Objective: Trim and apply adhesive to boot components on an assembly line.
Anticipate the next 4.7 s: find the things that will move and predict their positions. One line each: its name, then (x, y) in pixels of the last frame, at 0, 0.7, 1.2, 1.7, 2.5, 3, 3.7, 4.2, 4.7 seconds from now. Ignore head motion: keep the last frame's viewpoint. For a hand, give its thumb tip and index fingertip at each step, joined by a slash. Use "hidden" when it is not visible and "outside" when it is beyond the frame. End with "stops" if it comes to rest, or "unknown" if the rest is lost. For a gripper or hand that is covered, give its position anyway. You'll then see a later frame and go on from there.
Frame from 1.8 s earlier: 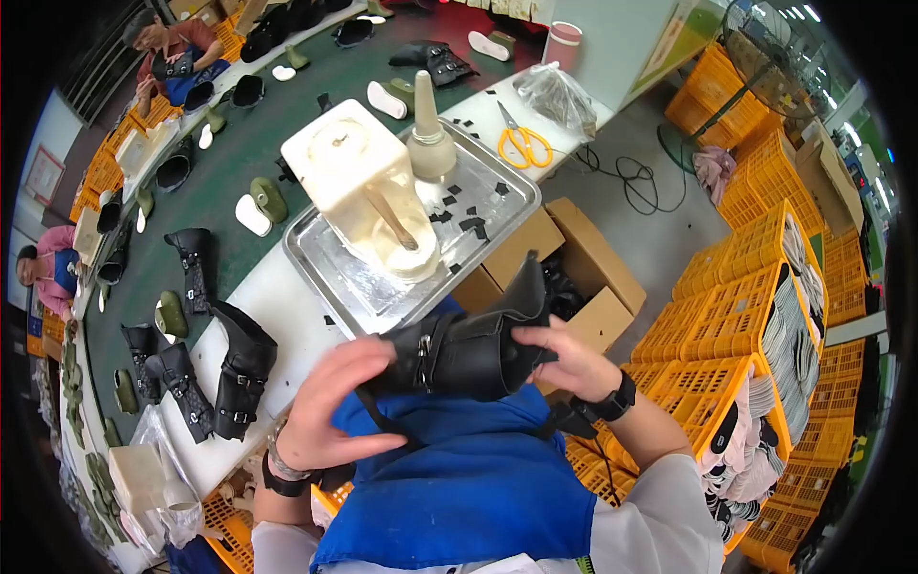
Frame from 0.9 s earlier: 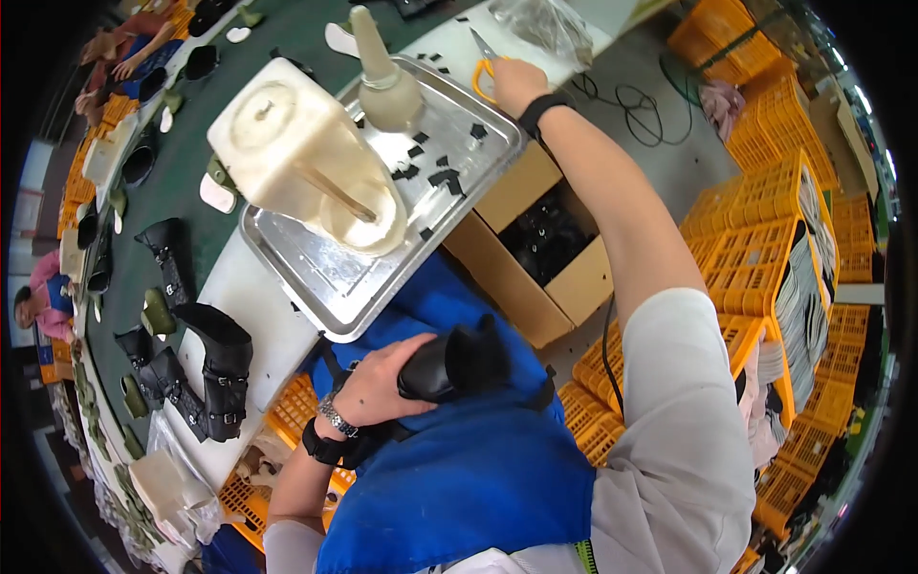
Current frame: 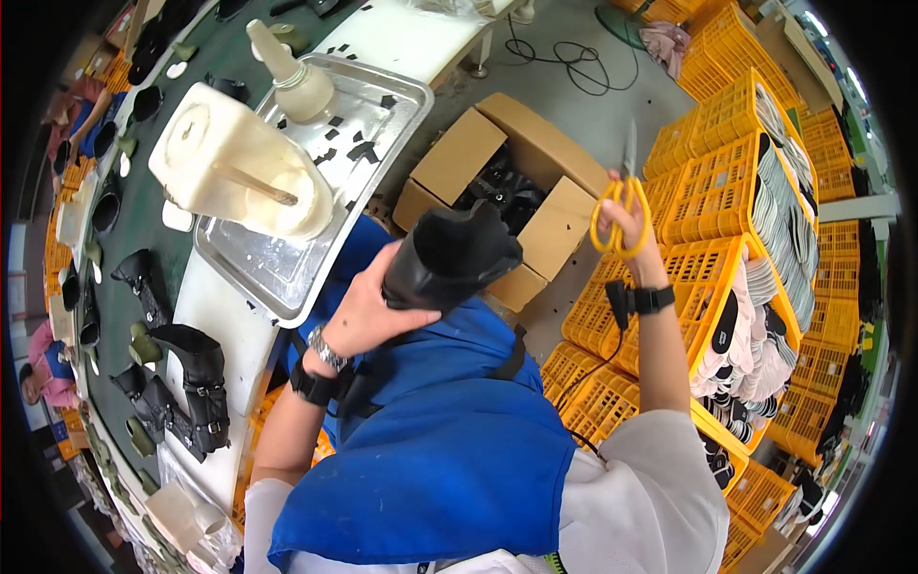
black buckled boot upper: (442, 265) (475, 232) (480, 232) (480, 230) (486, 223) (483, 222) (188, 440) (177, 353) (230, 352)
yellow-handled scissors: (625, 201) (614, 264) (597, 251) (591, 252) (596, 245) (608, 209) (411, 39) (391, 44) (391, 44)
wooden glue brush: (258, 185) (258, 185) (258, 185) (258, 185) (258, 185) (258, 185) (258, 185) (258, 185) (282, 164)
left hand: (433, 319)/(416, 244) (468, 247)/(463, 222) (470, 247)/(468, 224) (470, 245)/(467, 223) (478, 232)/(475, 210) (464, 250)/(460, 204) (187, 478)/(179, 420) (203, 395)/(187, 356) (227, 400)/(236, 340)
right hand: (604, 206)/(611, 172) (594, 290)/(589, 252) (580, 279)/(577, 244) (575, 284)/(572, 253) (582, 271)/(579, 246) (592, 219)/(592, 200) (415, 44)/(415, 31) (320, 158)/(324, 139) (283, 170)/(292, 165)

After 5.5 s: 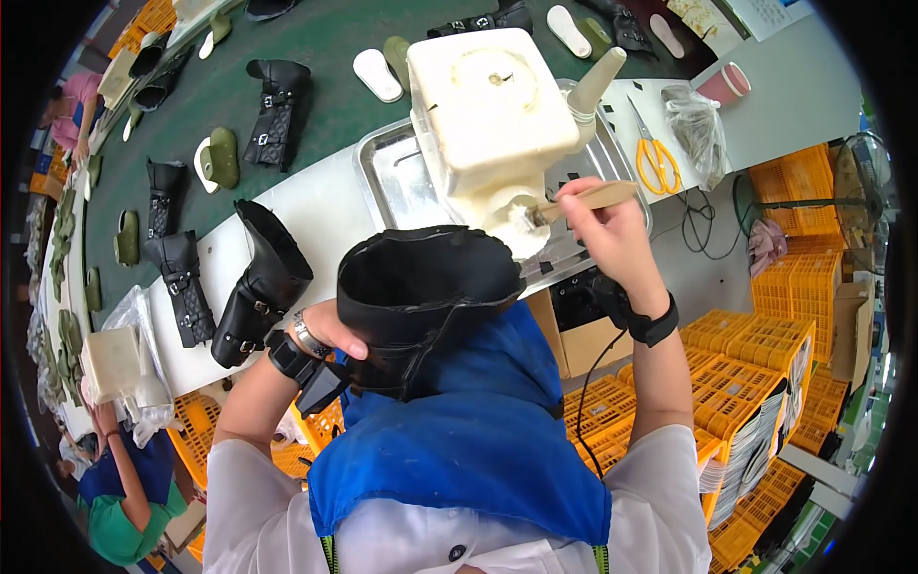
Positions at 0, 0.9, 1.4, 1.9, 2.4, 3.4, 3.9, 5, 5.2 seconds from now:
black buckled boot upper: (416, 309) (436, 329) (419, 320) (416, 316) (397, 302) (405, 304) (408, 295) (362, 253) (361, 251)
wooden glue brush: (581, 202) (517, 197) (517, 197) (517, 197) (570, 205) (546, 241) (518, 205) (468, 208) (455, 224)
left hand: (355, 359)/(408, 297) (362, 388)/(412, 334) (348, 374)/(388, 314) (360, 355)/(395, 307) (345, 343)/(389, 290) (345, 365)/(391, 305) (385, 361)/(377, 266) (363, 288)/(343, 248) (360, 283)/(339, 245)
right hand: (571, 195)/(562, 195) (562, 263)/(561, 255) (666, 273)/(663, 271) (513, 220)/(528, 185) (557, 201)/(561, 195) (515, 242)/(514, 230) (489, 201)/(491, 195) (452, 211)/(455, 204) (443, 214)/(447, 213)

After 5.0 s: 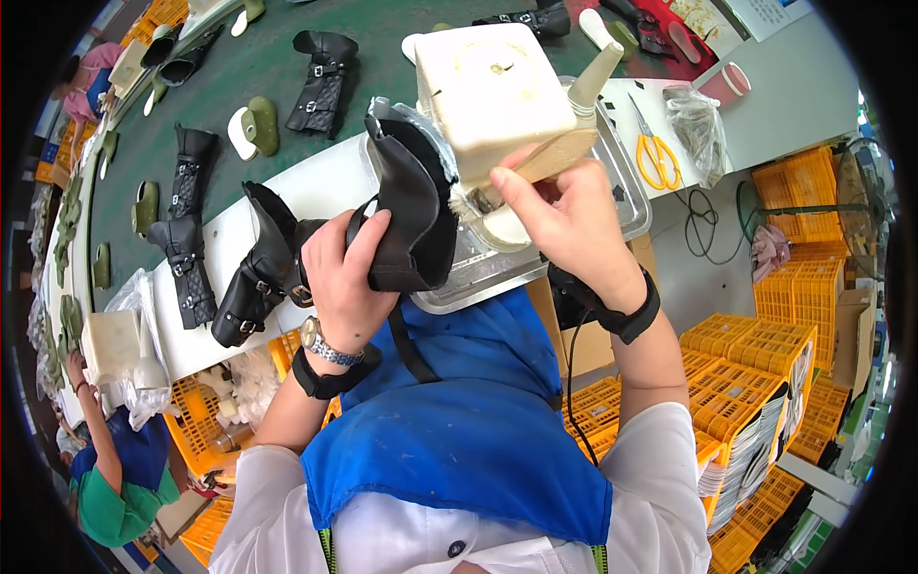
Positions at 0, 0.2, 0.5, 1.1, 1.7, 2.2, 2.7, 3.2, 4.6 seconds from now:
black buckled boot upper: (399, 222) (397, 221) (401, 230) (368, 201) (368, 203) (372, 187) (276, 206) (414, 298) (424, 311)
wooden glue brush: (528, 166) (517, 180) (520, 149) (484, 231) (493, 206) (504, 215) (543, 208) (580, 156) (489, 191)
left hand: (394, 261)/(383, 213) (391, 256)/(378, 211) (396, 266)/(380, 219) (371, 228)/(350, 186) (370, 234)/(357, 194) (367, 227)/(353, 175) (210, 221)/(297, 181) (342, 267)/(419, 238) (416, 298)/(431, 267)
right hand: (500, 177)/(501, 173) (493, 179)/(493, 180) (491, 149)/(494, 149) (452, 240)/(454, 238) (459, 200)/(460, 189) (498, 207)/(491, 207) (527, 219)/(536, 220) (576, 147)/(562, 155) (476, 205)/(494, 207)

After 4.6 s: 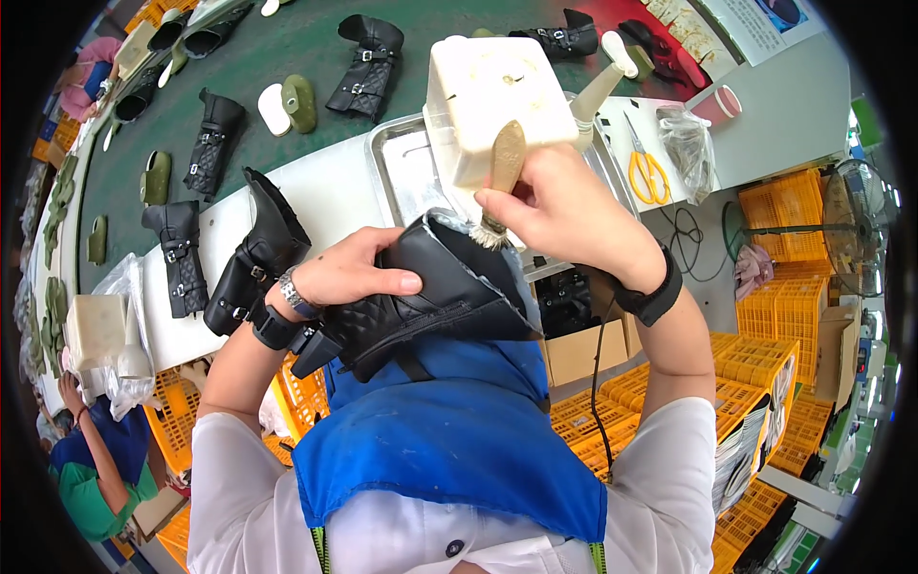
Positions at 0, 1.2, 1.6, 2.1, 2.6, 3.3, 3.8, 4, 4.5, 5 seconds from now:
black buckled boot upper: (427, 298) (298, 231) (263, 202) (109, 207) (113, 186) (142, 194) stops
wooden glue brush: (501, 184) (649, 197) (645, 193) (641, 181) (645, 179) (649, 203) (629, 224) (615, 213) (615, 221) (532, 214)
black buckled boot upper: (179, 258) (179, 258) (179, 258) (179, 258) (179, 258) (179, 258) (174, 266) (148, 271) (206, 208) (279, 225)
left hand: (421, 285)/(433, 260) (253, 244)/(316, 198) (229, 231)/(270, 191) (103, 227)/(97, 204) (117, 208)/(110, 201) (166, 232)/(138, 215) (188, 302)/(157, 261) (168, 311)/(135, 280) (253, 298)/(192, 227) (230, 281)/(286, 200)
right hand: (486, 197)/(501, 201) (670, 189)/(652, 177) (656, 184)/(642, 178) (652, 163)/(628, 161) (663, 160)/(644, 184) (665, 187)/(652, 186) (641, 216)/(630, 211) (622, 206)/(614, 201) (611, 208)/(604, 204) (517, 215)/(523, 219)

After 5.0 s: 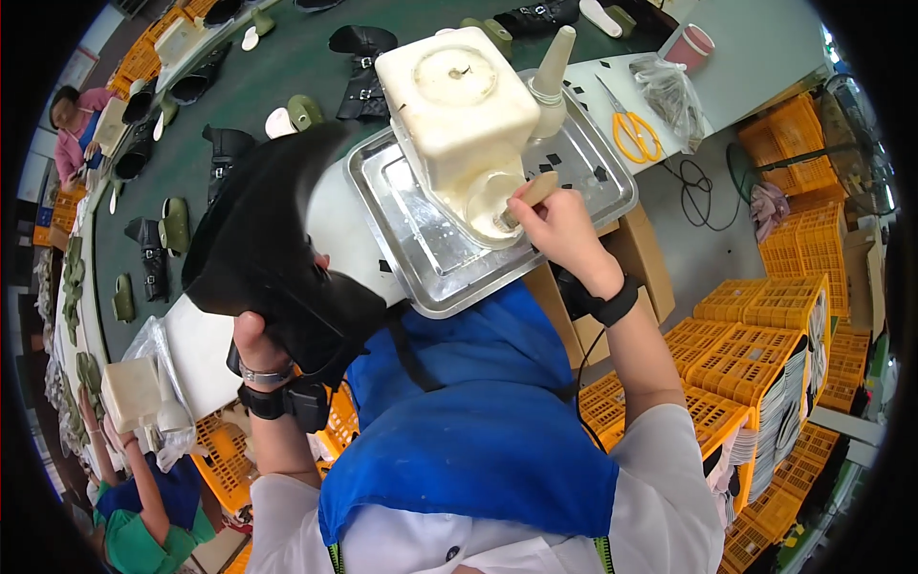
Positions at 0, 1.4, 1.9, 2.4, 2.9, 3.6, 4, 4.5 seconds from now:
wooden glue brush: (531, 197) (543, 198) (494, 158) (476, 146) (487, 164) (457, 214) (445, 234) (449, 217)
black buckled boot upper: (273, 265) (413, 291) (414, 292) (403, 274) (374, 251) (362, 234) (348, 218) (353, 226)
left hand: (243, 325)/(282, 236) (363, 359)/(386, 275) (400, 357)/(368, 260) (394, 326)/(357, 262) (369, 296)/(334, 239) (355, 290)/(316, 232) (323, 266)/(303, 226) (335, 278)/(301, 236)
right hand: (515, 201)/(523, 204) (500, 200)/(501, 198) (465, 165)/(475, 169) (447, 158)/(453, 157) (455, 171)/(455, 173) (423, 215)/(426, 210) (412, 253)/(413, 248) (414, 220)/(416, 214)

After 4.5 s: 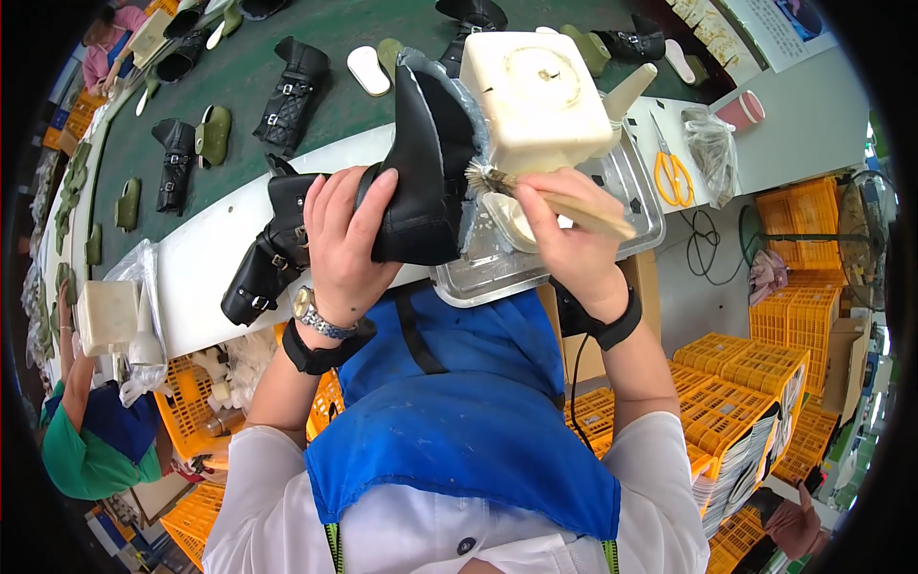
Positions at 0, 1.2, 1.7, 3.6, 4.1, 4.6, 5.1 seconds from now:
wooden glue brush: (552, 199) (629, 171) (536, 192) (602, 195) (558, 209) (546, 195) (546, 195)
black buckled boot upper: (412, 187) (451, 279) (464, 291) (274, 186) (159, 265) (168, 272) (150, 247)
left hand: (396, 231)/(391, 173) (395, 295)/(440, 232) (427, 297)/(463, 235) (233, 248)/(258, 195) (150, 310)/(159, 271) (177, 294)/(183, 264) (166, 294)/(136, 271)
right hand: (517, 192)/(521, 187) (619, 165)/(607, 172) (505, 205)/(516, 203) (586, 193)/(587, 197) (568, 216)/(564, 204) (585, 209)/(607, 233) (436, 309)/(453, 307)

